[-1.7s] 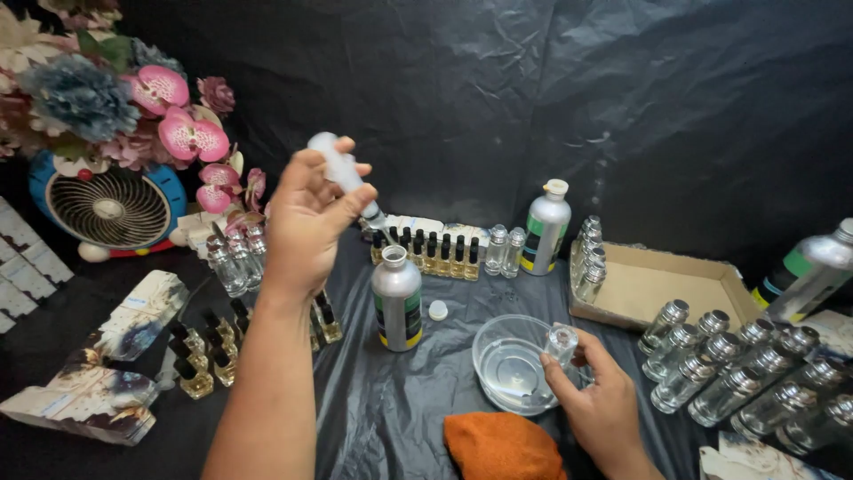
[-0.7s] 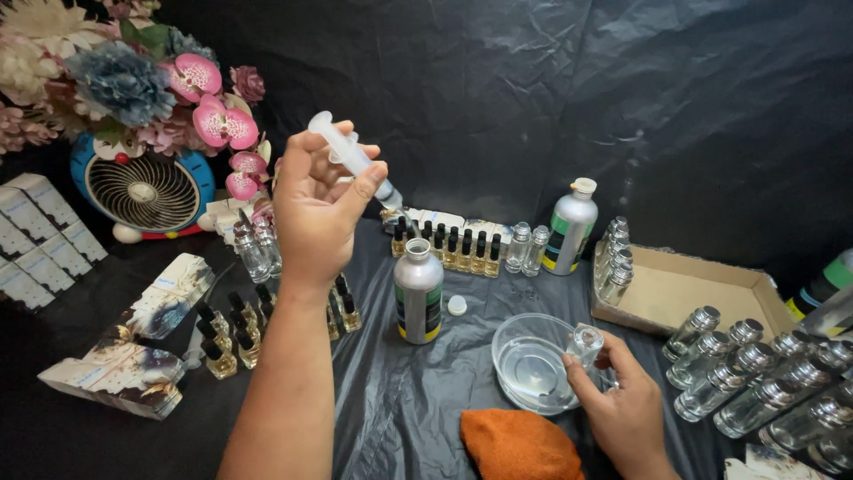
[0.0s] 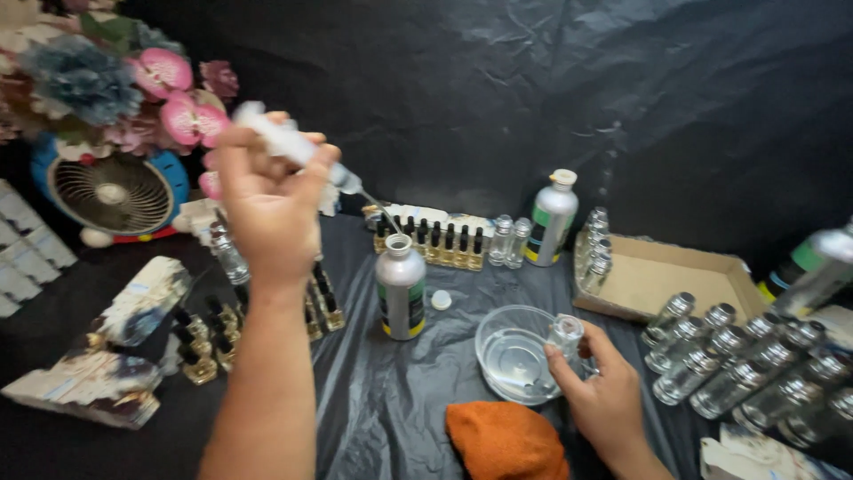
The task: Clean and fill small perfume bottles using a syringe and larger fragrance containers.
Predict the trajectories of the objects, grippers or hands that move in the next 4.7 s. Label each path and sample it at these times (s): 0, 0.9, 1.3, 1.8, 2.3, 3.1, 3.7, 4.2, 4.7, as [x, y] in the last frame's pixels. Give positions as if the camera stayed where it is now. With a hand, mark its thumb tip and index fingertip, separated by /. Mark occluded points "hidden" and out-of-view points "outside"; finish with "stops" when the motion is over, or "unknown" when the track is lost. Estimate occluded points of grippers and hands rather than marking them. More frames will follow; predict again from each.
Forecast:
plastic syringe with needle: [299, 149] [427, 201] [437, 208] [476, 242] [472, 242] [463, 239] [467, 234] stops
small uncapped clear glass perfume bottle: [565, 340] [546, 341] [545, 341] [538, 342] [528, 345] [538, 342] [519, 334] [537, 339] [518, 337]
left hand: [328, 154]/[269, 139] [448, 195]/[398, 183] [463, 205]/[411, 189] [499, 247]/[484, 226] [442, 205]/[496, 212] [442, 208]/[492, 205] [444, 201]/[494, 192] [445, 200]/[495, 184] [446, 202]/[494, 179]
right hand: [552, 352]/[563, 328] [533, 354]/[546, 327] [533, 355]/[543, 325] [522, 353]/[534, 325] [513, 358]/[522, 332] [518, 348]/[541, 325] [506, 350]/[519, 328] [513, 345]/[540, 328] [507, 353]/[517, 327]

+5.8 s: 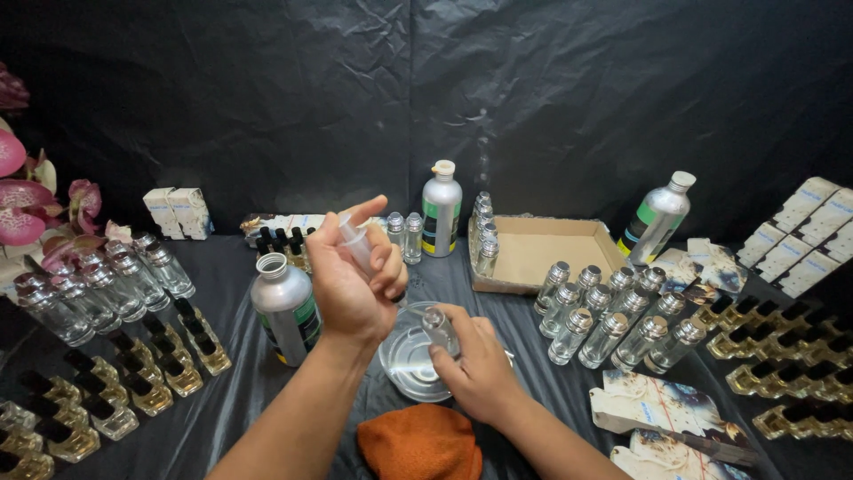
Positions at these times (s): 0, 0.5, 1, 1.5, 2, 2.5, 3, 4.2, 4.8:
left hand: [332, 215]/[386, 202] [333, 211]/[390, 197] [321, 211]/[375, 181] [322, 209]/[375, 185] [327, 214]/[382, 194] [324, 209]/[379, 193] [313, 212]/[367, 179] [325, 211]/[381, 188] [329, 211]/[383, 194]
right hand: [437, 350]/[429, 314] [417, 355]/[422, 323] [416, 356]/[426, 321] [415, 357]/[431, 319] [425, 347]/[446, 319] [424, 349]/[438, 322] [426, 350]/[429, 319] [413, 359]/[432, 322] [413, 360]/[433, 321]

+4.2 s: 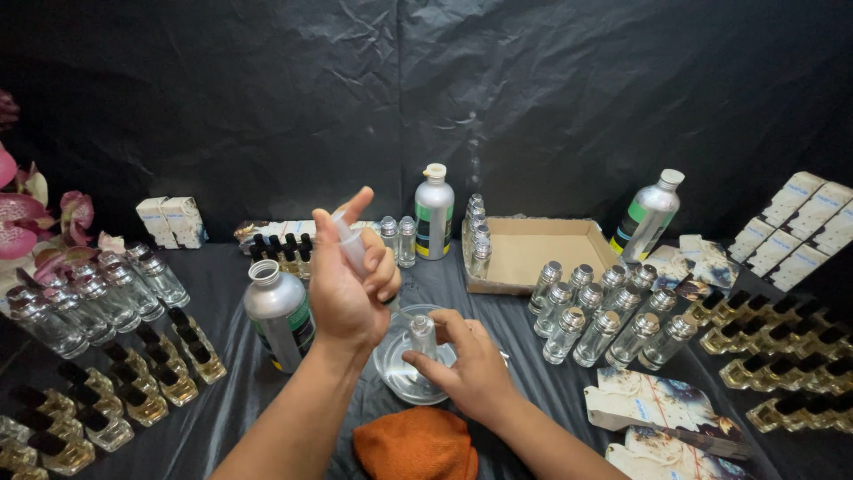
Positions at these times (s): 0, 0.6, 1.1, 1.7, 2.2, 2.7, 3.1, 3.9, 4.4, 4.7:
left hand: [315, 217]/[372, 193] [319, 217]/[373, 198] [316, 220]/[368, 202] [298, 215]/[352, 183] [306, 215]/[357, 191] [318, 219]/[368, 208] [315, 216]/[368, 201] [299, 217]/[354, 182] [318, 226]/[355, 190] [395, 231]/[382, 201]
right hand: [408, 362]/[426, 324] [408, 363]/[428, 324] [429, 352]/[429, 312] [429, 348]/[423, 308] [420, 349]/[433, 319] [423, 351]/[422, 318] [414, 356]/[428, 324] [411, 358]/[424, 325] [412, 358]/[425, 325] [419, 349]/[431, 317]

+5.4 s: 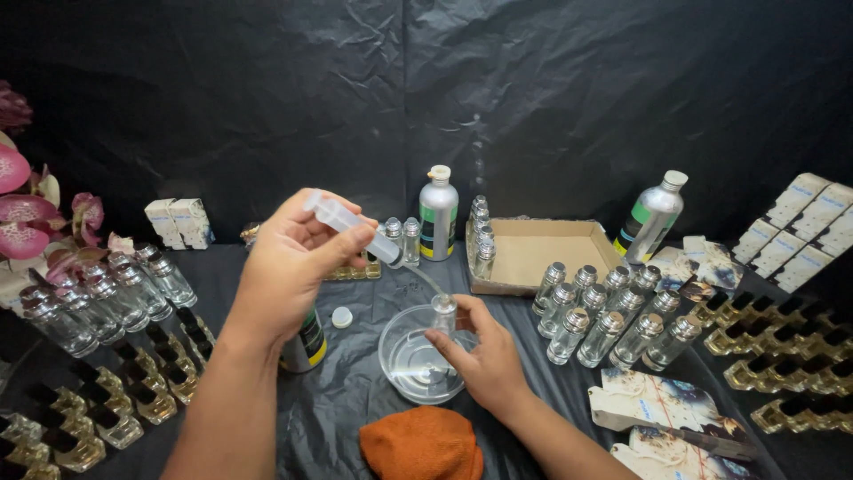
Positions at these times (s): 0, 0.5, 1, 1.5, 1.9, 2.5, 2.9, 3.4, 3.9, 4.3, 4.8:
plastic syringe with needle: [356, 229] [358, 249] [365, 253] [365, 250] [371, 250] [369, 245] [371, 246] [352, 240] [357, 332] [358, 348] [345, 358]
small uncapped clear glass perfume bottle: [444, 317] [463, 301] [463, 301] [462, 299] [461, 299] [459, 300] [459, 301] [460, 299] [459, 310] stops
left hand: [370, 232]/[360, 221] [378, 258]/[363, 255] [380, 258]/[365, 257] [382, 259]/[362, 257] [390, 259]/[374, 255] [387, 262]/[371, 255] [389, 264]/[373, 256] [368, 246]/[353, 239] [358, 340]/[353, 323] [349, 370]/[346, 360] [386, 333]/[383, 325]
right hand: [431, 335]/[446, 304] [449, 316]/[462, 293] [449, 314]/[462, 290] [448, 313]/[461, 290] [447, 314]/[461, 289] [445, 315]/[457, 291] [445, 316]/[457, 291] [446, 316]/[460, 290] [450, 317]/[467, 277] [444, 323]/[456, 282] [441, 322]/[453, 283]

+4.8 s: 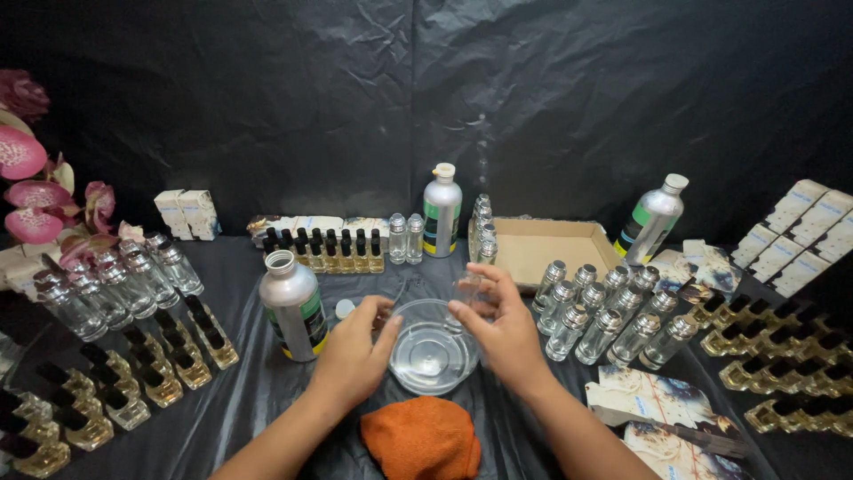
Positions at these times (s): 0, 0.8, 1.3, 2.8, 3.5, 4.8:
plastic syringe with needle: [359, 340] [337, 354] stops
small uncapped clear glass perfume bottle: [465, 299] [461, 306] [461, 307] [459, 309] stops

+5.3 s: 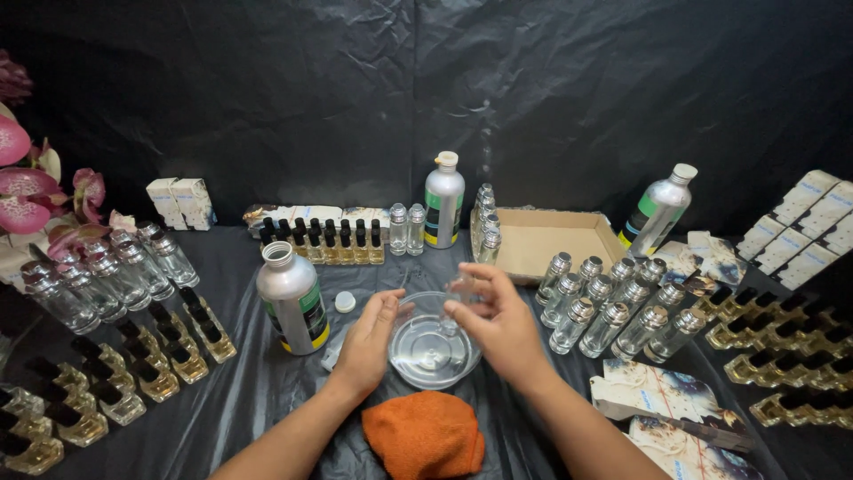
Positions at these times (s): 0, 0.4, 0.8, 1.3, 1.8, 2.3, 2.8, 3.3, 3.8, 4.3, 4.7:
small uncapped clear glass perfume bottle: [456, 305] [456, 305] [459, 302] [454, 298] [464, 315] [466, 298] [455, 303] [456, 298] [465, 288] stops
right hand: [449, 308]/[459, 271] [448, 309]/[459, 271] [450, 308]/[463, 265] [444, 316]/[458, 278] [450, 333]/[458, 300] [449, 311]/[454, 262] [440, 325]/[450, 281] [438, 319]/[452, 273] [446, 308]/[463, 267] [437, 309]/[452, 271] [446, 308]/[461, 272]

